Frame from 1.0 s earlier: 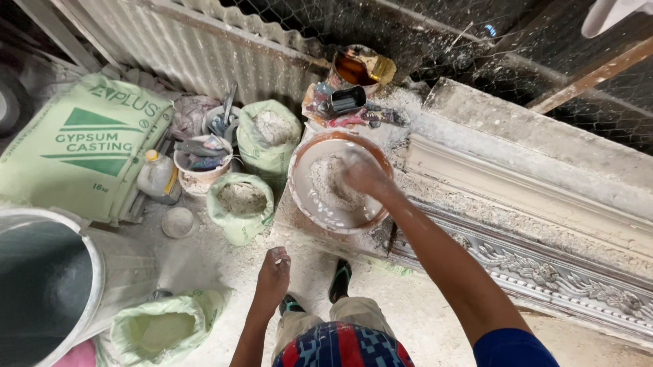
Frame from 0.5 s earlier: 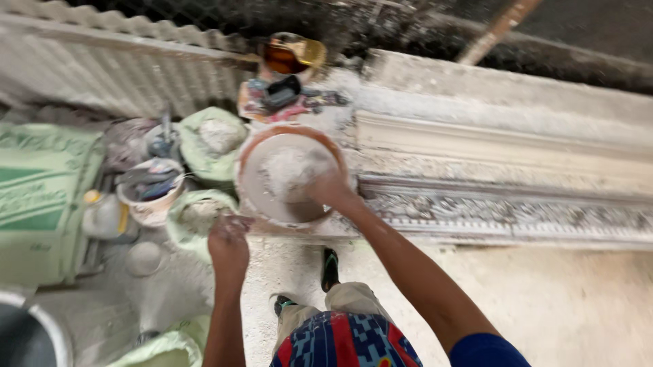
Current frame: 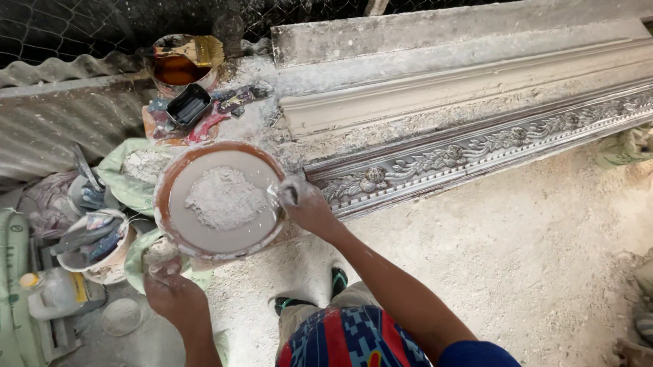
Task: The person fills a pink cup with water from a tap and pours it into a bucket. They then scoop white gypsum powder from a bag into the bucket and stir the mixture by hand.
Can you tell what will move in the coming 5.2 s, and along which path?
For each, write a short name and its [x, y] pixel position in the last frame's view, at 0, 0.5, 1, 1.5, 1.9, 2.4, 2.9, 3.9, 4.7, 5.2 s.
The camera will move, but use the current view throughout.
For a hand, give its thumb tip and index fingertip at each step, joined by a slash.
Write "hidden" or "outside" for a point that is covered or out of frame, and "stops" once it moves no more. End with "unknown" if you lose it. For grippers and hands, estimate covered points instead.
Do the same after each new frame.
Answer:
orange bucket of gypsum mixture: [221, 200] [237, 198] [244, 199] [250, 194] [253, 184] [277, 131] [277, 131] [274, 185] [264, 185] [262, 183]
left hand: [173, 269]/[164, 259] [207, 248]/[189, 248] [205, 249]/[193, 248] [217, 241]/[202, 251] [218, 238]/[209, 239] [210, 315]/[230, 303] outside [232, 236]/[214, 240] [216, 238]/[201, 238] [221, 235]/[209, 239]
right hand: [281, 191]/[281, 191] [300, 178]/[303, 180] [310, 179]/[317, 185] [276, 134]/[277, 134] [253, 125]/[247, 126] [239, 234]/[233, 237] [209, 303]/[207, 301] [267, 154]/[256, 149] [230, 161]/[233, 169] [261, 209]/[257, 201]

